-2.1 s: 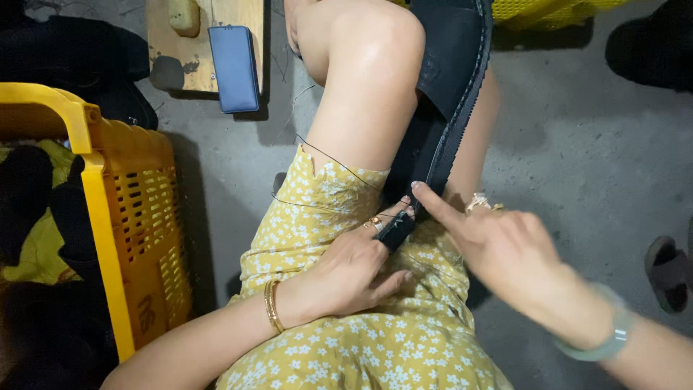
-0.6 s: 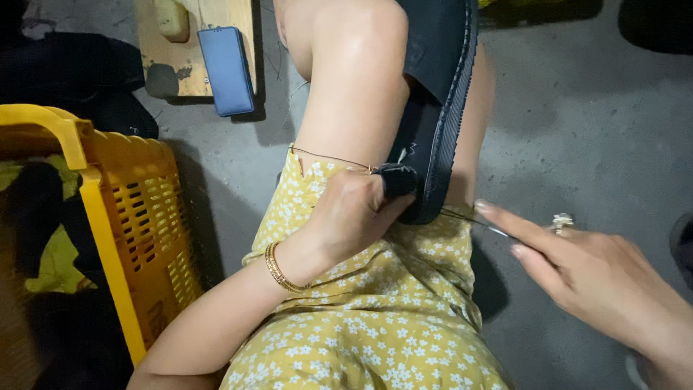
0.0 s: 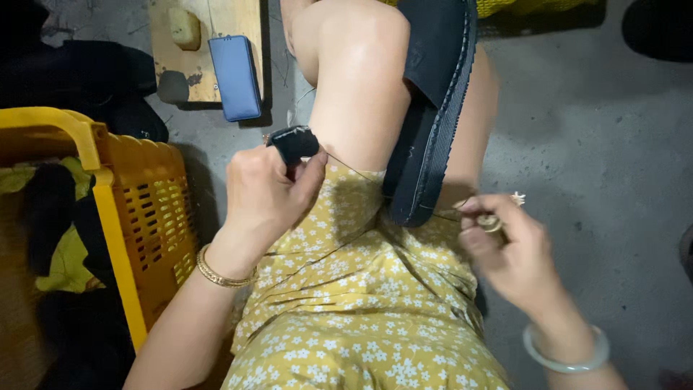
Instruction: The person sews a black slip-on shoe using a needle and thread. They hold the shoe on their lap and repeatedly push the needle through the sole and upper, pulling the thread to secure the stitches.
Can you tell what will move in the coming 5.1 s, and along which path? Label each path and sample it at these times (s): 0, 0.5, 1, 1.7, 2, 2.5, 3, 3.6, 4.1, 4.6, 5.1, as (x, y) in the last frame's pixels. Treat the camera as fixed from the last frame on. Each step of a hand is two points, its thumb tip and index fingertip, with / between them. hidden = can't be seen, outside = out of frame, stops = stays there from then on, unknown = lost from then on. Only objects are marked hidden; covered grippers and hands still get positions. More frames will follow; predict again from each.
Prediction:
black slip-on shoe: (435, 103) (435, 103) (435, 103) (435, 103) (435, 103) (435, 103) (435, 103) (441, 120) (430, 110) (451, 98) (439, 105)
sewing awl needle: (487, 221) (484, 212) (476, 275) (472, 259) (458, 230) (492, 215) (526, 199) (581, 274) (464, 161) (504, 170) (450, 218)
black thread: (357, 173) (366, 196) (321, 165) (343, 162) (354, 181) (448, 215) (340, 169) (510, 267) (345, 187) (328, 194) (328, 194)
left hand: (321, 160)/(294, 191) (336, 171)/(320, 172) (378, 195)/(337, 219) (374, 202)/(355, 203) (412, 280)/(404, 274) (393, 205)/(400, 198) (277, 74)/(279, 105) (439, 289)/(385, 276) (314, 182)/(307, 149) (263, 188)/(259, 151) (404, 299)/(409, 210)
right hand: (464, 227)/(461, 205) (454, 214)/(455, 198) (465, 245)/(462, 256) (463, 230)/(453, 227) (417, 218)/(415, 206) (468, 192)/(471, 173) (552, 162)/(542, 199) (674, 253)/(606, 271) (424, 148)/(462, 67) (477, 171)/(499, 124) (475, 243)/(445, 203)

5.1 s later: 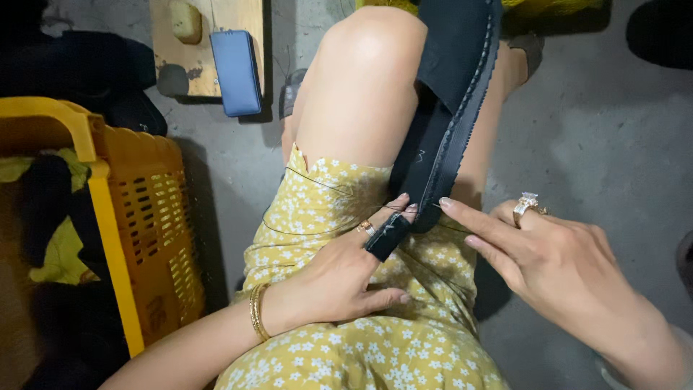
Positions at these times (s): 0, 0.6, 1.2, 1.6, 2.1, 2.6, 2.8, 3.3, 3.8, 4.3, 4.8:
black slip-on shoe: (446, 103) (447, 102) (451, 104) (460, 102) stops
sewing awl needle: (455, 217) (450, 213) (438, 220) (440, 214) (467, 222) (496, 230) (508, 234) (499, 231) (491, 228) (500, 261) hidden
black thread: (330, 190) (330, 190) (330, 187) (374, 195) (372, 176) (462, 226) (361, 160) (356, 152) (387, 183) (368, 135) hidden
left hand: (406, 298)/(414, 208) (407, 294)/(414, 210) (398, 260)/(356, 268) (410, 281)/(402, 274) (413, 236)/(406, 205) (378, 175)/(358, 192) (327, 138)/(306, 115) (440, 247)/(445, 242) (393, 168)/(419, 155) (320, 6)/(336, 46) (200, 42)/(213, 55)
right hand: (479, 243)/(450, 202) (476, 241)/(444, 184) (442, 225)/(425, 186) (445, 229)/(443, 185) (482, 238)/(457, 203) (511, 281)/(483, 274) (481, 234)/(485, 224) (464, 270)/(434, 230) (461, 223)/(459, 204) (515, 211)/(504, 242) (516, 157)/(548, 113)

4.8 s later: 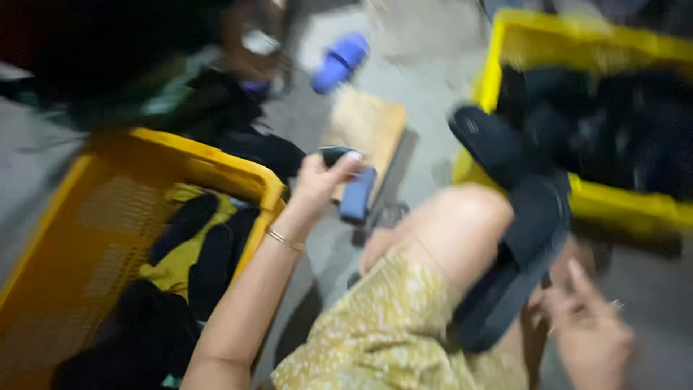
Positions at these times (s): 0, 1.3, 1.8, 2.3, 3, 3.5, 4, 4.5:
black slip-on shoe: (518, 260) (499, 267) (506, 257) (506, 247) (498, 245) (513, 243) (512, 253) (503, 254)
sewing awl needle: hidden hidden (537, 354) (488, 333) (486, 330) (485, 328) (513, 370) outside
black thread: hidden (396, 289) (396, 289) (396, 289) (396, 289) (411, 281) (423, 293) (494, 335)
right hand: (548, 289)/(574, 262) (496, 294)/(544, 259) (540, 367)/(522, 331) (514, 371)/(490, 326) (489, 353)/(479, 308) (496, 348)/(493, 307) (514, 367)/(495, 323) outside

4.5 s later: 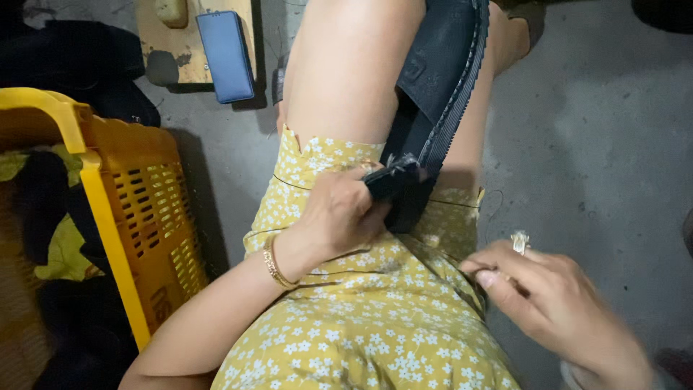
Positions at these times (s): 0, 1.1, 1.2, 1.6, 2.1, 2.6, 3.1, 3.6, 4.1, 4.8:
sewing awl needle: (509, 282) (473, 235) (465, 242) (582, 206) (513, 220) (533, 255) (442, 206) stops
black thread: (444, 200) (337, 160) (332, 159) (507, 175) (376, 155) (499, 220) (325, 178) stops
left hand: (385, 203)/(375, 197) (365, 220)/(336, 222) (367, 218)/(336, 225) (351, 206)/(339, 199) (336, 137)/(371, 126) (399, 183)/(405, 105) (243, 134)/(209, 188) (403, 296)/(404, 206) (405, 297)/(409, 206) (412, 295)/(405, 207)
right hand: (486, 276)/(465, 270) (453, 232)/(436, 232) (446, 241)/(430, 234) (564, 187)/(573, 150) (476, 208)/(471, 213) (563, 213)/(534, 236) (482, 244)/(455, 203) (474, 239)/(448, 199) (473, 243)/(449, 202) (477, 236)/(429, 179)

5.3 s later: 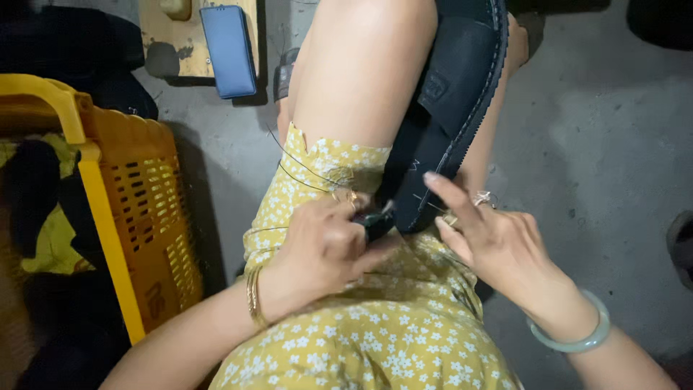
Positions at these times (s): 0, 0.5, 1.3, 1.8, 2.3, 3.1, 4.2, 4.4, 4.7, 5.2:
black slip-on shoe: (453, 100) (459, 104) (451, 102) (449, 107) (449, 107) (449, 107) (442, 134) (437, 127) (440, 125) (442, 120)
sewing awl needle: (439, 209) (437, 210) (499, 260) (474, 218) (519, 244) (485, 266) (459, 179) (493, 197) (427, 224) (422, 220)
black thread: (323, 178) (399, 195) (454, 209) (344, 144) (333, 139) (349, 144) (332, 196) (295, 178) stops
left hand: (399, 245)/(349, 252) (408, 198)/(412, 191) (401, 193)/(430, 165) (370, 208)/(358, 217) (394, 212)/(416, 175) (305, 22)/(334, 64) (298, 200)/(276, 215) (282, 165)/(276, 138) (402, 259)/(408, 175) (406, 255)/(422, 171)
right hand: (445, 223)/(435, 179) (446, 222)/(443, 180) (506, 279)/(482, 238) (443, 206)/(446, 212) (488, 233)/(477, 200) (484, 213)/(482, 245) (420, 171)/(502, 104) (483, 205)/(481, 174) (453, 258)/(433, 220) (448, 254)/(429, 217)

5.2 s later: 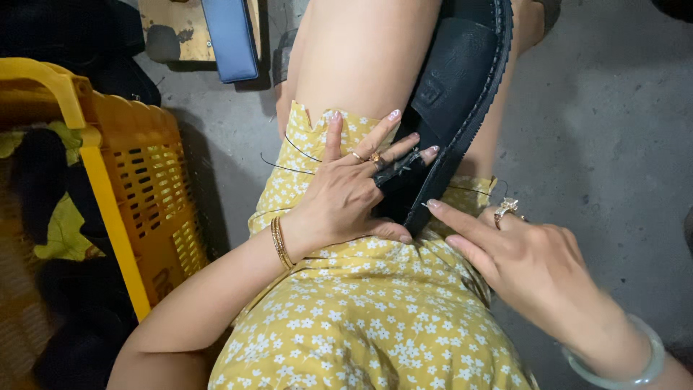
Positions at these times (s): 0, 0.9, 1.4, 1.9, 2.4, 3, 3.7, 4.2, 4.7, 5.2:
sewing awl needle: (430, 207) (412, 195) (432, 211) (489, 239) (492, 254) (485, 237) (499, 257) (502, 235) (491, 254) (556, 250)
black thread: (298, 165) (298, 165) (308, 165) (451, 219) (368, 162) (374, 166) (448, 204) (361, 156) (456, 196) (508, 210)
left hand: (412, 243)/(430, 155) (408, 246)/(428, 150) (403, 198)/(411, 190) (404, 204)/(414, 179) (342, 150)/(315, 140) (388, 214)/(344, 223) (441, 271)/(457, 235) (341, 126)/(326, 135) (392, 235)/(363, 225) (425, 246)/(442, 184)
right hand: (456, 243)/(437, 204) (433, 225)/(419, 187) (437, 221)/(432, 186) (523, 290)/(489, 234) (498, 239)/(474, 239) (455, 232)/(451, 242) (475, 262)/(458, 221) (472, 220)/(466, 217) (508, 205)/(492, 234) (571, 208)/(534, 236)

